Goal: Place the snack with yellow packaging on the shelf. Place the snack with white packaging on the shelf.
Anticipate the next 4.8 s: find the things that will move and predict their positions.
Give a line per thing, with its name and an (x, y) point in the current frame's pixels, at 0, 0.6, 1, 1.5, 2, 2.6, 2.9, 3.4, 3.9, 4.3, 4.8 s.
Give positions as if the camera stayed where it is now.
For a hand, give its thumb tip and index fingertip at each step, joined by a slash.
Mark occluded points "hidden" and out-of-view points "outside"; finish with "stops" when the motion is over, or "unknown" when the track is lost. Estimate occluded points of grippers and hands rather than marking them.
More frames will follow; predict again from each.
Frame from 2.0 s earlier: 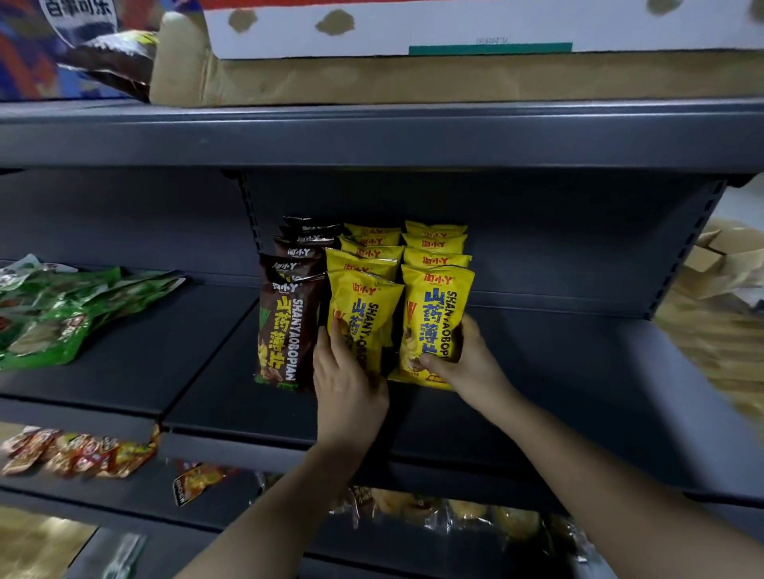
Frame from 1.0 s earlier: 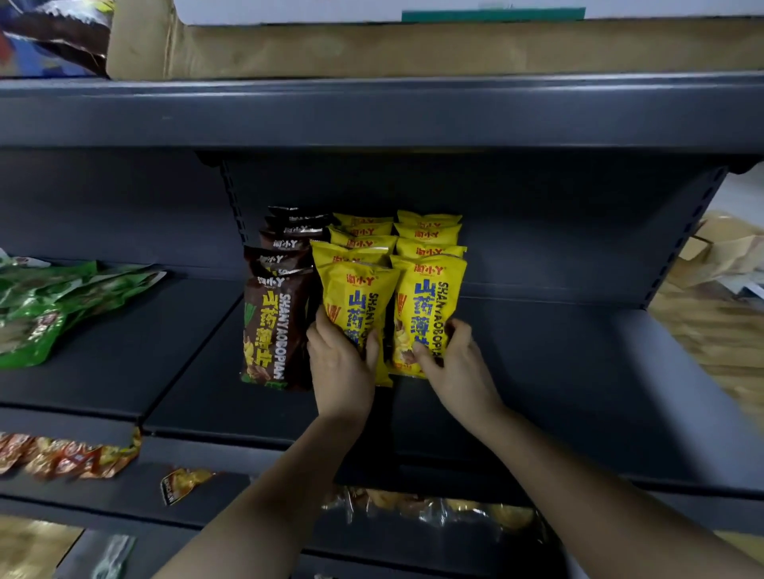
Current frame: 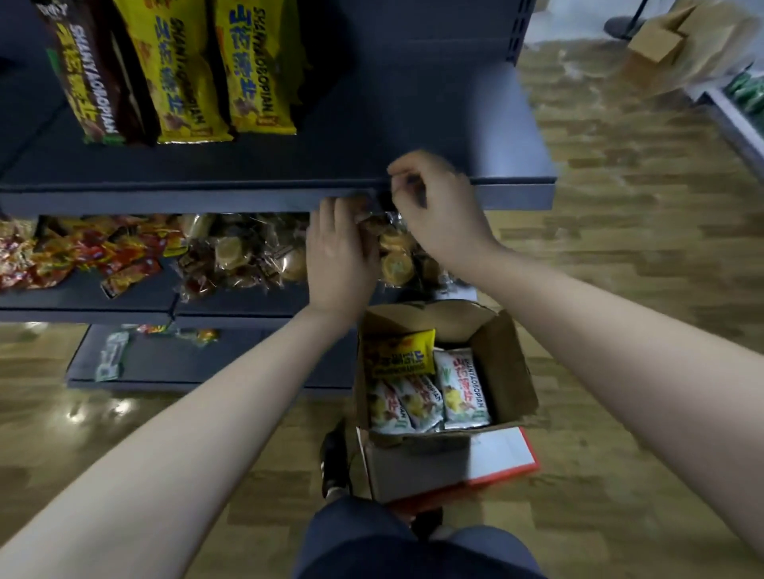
yellow snack bag: (400, 355) (400, 355) (400, 355) (418, 354) (418, 355) (413, 366) (402, 355) (404, 359) (413, 348) (417, 328) (396, 306)
white snack bag: (461, 388) (461, 388) (454, 381) (451, 373) (452, 379) (451, 378) (452, 377) (450, 377) (459, 363) (473, 340) (461, 321)
left hand: (358, 231)/(357, 209) (402, 362)/(401, 352) (398, 364)/(398, 340) (403, 370)/(405, 360) (402, 353)/(406, 348) (417, 381)/(403, 342) (407, 403)/(418, 369) (395, 410)/(410, 372) (419, 374)/(430, 337) (422, 354)/(437, 313) (406, 340)/(409, 288)
right hand: (396, 181)/(390, 172) (446, 352)/(451, 339) (441, 371)/(454, 354) (432, 376)/(452, 354) (438, 388)/(455, 361) (435, 388)/(447, 356) (436, 389)/(447, 357) (440, 384)/(448, 360) (455, 370)/(459, 344) (468, 349)/(473, 319) (458, 326)/(460, 288)

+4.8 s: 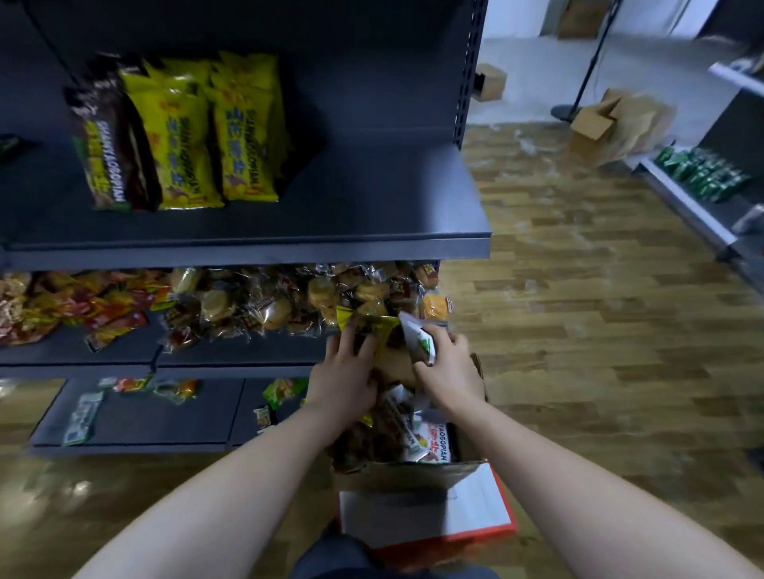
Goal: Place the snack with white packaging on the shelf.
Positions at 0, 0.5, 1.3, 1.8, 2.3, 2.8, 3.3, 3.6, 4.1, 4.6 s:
yellow snack bag: (364, 344) (259, 259) (240, 132) (248, 150) (243, 148) (238, 164) stops
white snack bag: (421, 356) (325, 276) (311, 156) (302, 158) (301, 148) (315, 128) (333, 124) (334, 123) (323, 104) (319, 105)
left hand: (373, 374)/(375, 327) (272, 303)/(264, 248) (251, 157)/(240, 107) (274, 177)/(242, 119) (271, 158)/(235, 120) (280, 144)/(265, 107) (328, 151)/(317, 112) (338, 139)/(325, 108) (306, 107)/(298, 101) (308, 115)/(296, 103)
right hand: (420, 361)/(421, 327) (318, 270)/(316, 218) (294, 141)/(297, 96) (288, 144)/(291, 100) (286, 137)/(290, 93) (300, 124)/(306, 78) (316, 93)/(325, 96) (316, 91)/(318, 96) (317, 116)/(319, 110) (319, 116)/(321, 111)

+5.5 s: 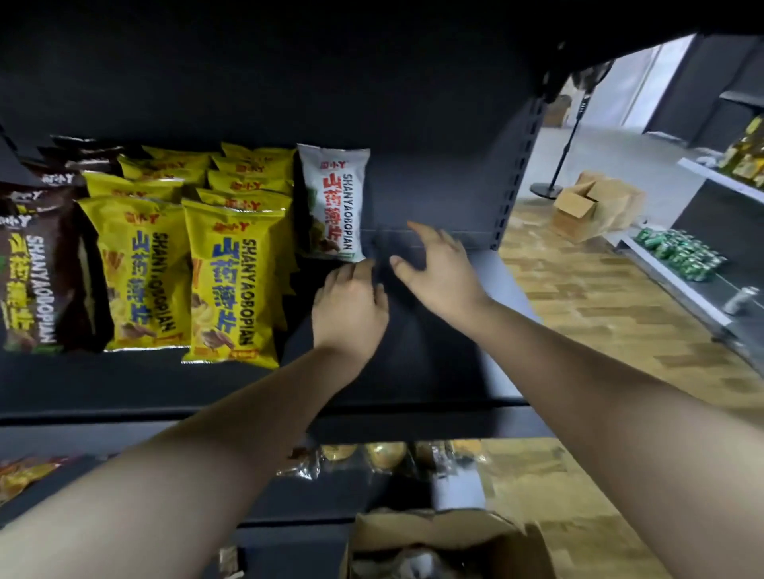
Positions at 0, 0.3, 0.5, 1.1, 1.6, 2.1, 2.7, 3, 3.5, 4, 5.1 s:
white snack bag: hidden outside outside outside outside outside outside outside outside outside (331, 445)
left hand: (377, 284)/(367, 258) (405, 359)/(403, 335) (433, 451)/(431, 421) outside outside outside/(390, 576) outside/(395, 576) outside/(393, 570) outside/(402, 572) outside/(409, 538) (346, 494)/(331, 405)
right hand: (393, 254)/(410, 217) (453, 347)/(459, 307) (483, 406)/(481, 354) outside outside outside/(459, 577) outside/(462, 578) outside outside/(462, 571) outside/(470, 544) (460, 436)/(468, 344)

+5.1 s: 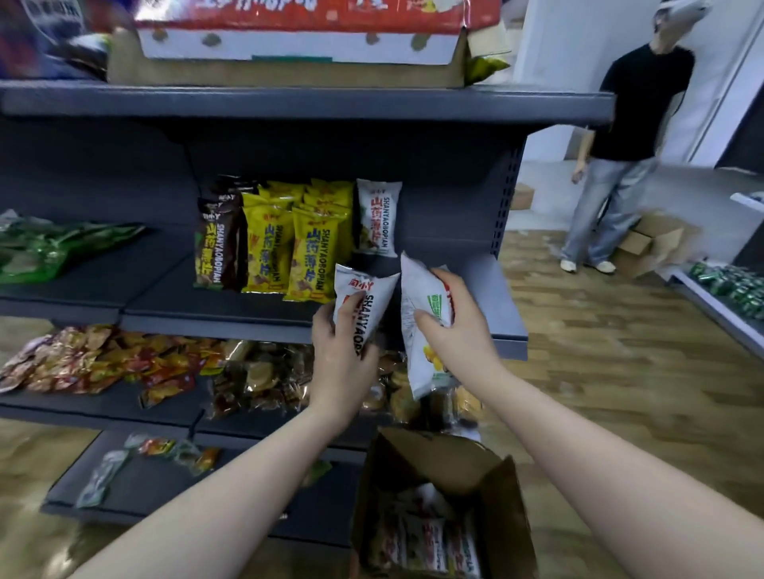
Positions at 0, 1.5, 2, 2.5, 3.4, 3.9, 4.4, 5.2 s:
white snack bag: (362, 310) (377, 214) (378, 216) (380, 220) (381, 195) stops
white snack bag: (426, 325) (412, 225) (409, 223) (405, 219) (378, 220) stops
left hand: (367, 342)/(363, 291) (389, 230)/(369, 203) (391, 238)/(371, 203) (397, 253)/(373, 220) (397, 246)/(367, 224) (392, 241)/(371, 219) (389, 239)/(364, 208) (386, 271)/(363, 241)
right hand: (420, 308)/(427, 267) (416, 223)/(429, 196) (411, 220)/(423, 194) (406, 216)/(419, 189) (374, 225)/(397, 195) (366, 219)/(390, 207) (363, 226)/(382, 214) (383, 246)/(389, 246)

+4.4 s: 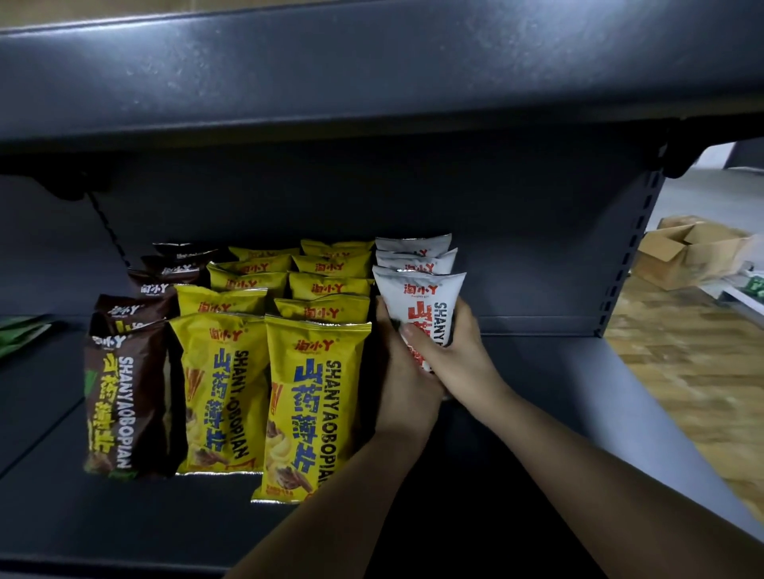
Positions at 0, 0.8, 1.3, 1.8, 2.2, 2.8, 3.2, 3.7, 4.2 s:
white snack bag: (419, 316) (412, 309) (405, 295) stops
left hand: (446, 344)/(396, 291) (453, 421)/(401, 359) outside outside outside outside outside outside outside
right hand: (398, 329)/(424, 293) (441, 367)/(446, 356) outside outside outside outside outside outside outside

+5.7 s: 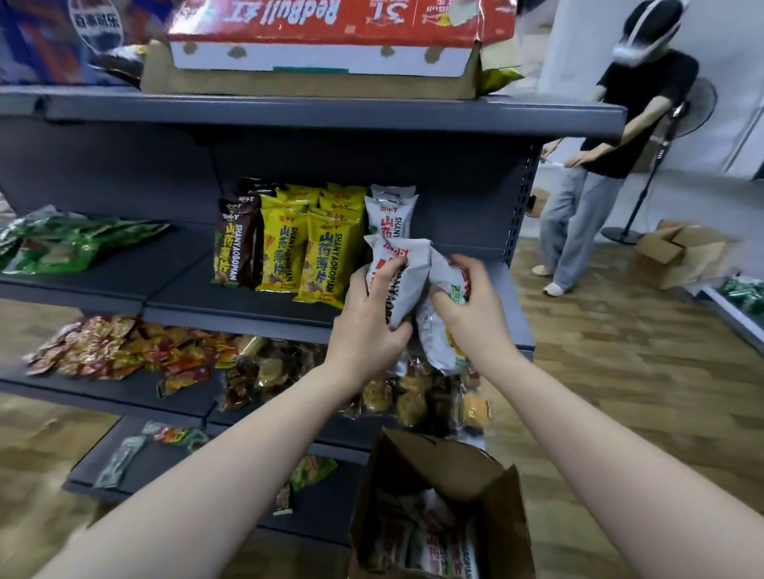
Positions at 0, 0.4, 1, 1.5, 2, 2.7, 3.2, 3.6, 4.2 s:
white snack bag: (399, 282) (393, 253) (384, 235) (384, 239) (383, 239) (383, 211) stops
white snack bag: (444, 313) (447, 264) (426, 246) (414, 246) (415, 250) (385, 246) stops
left hand: (404, 317)/(401, 252) (399, 273)/(395, 222) (398, 258)/(383, 217) (380, 257)/(385, 230) (389, 266)/(378, 228) (385, 224)/(384, 222) (371, 216)/(380, 218) (382, 218)/(382, 211) (405, 241)/(360, 212)
right hand: (436, 285)/(448, 255) (442, 242)/(459, 220) (425, 229)/(440, 212) (413, 231)/(428, 213) (414, 235)/(432, 214) (373, 251)/(400, 219) (371, 257)/(391, 228) (359, 260)/(406, 231) (360, 279)/(386, 246)

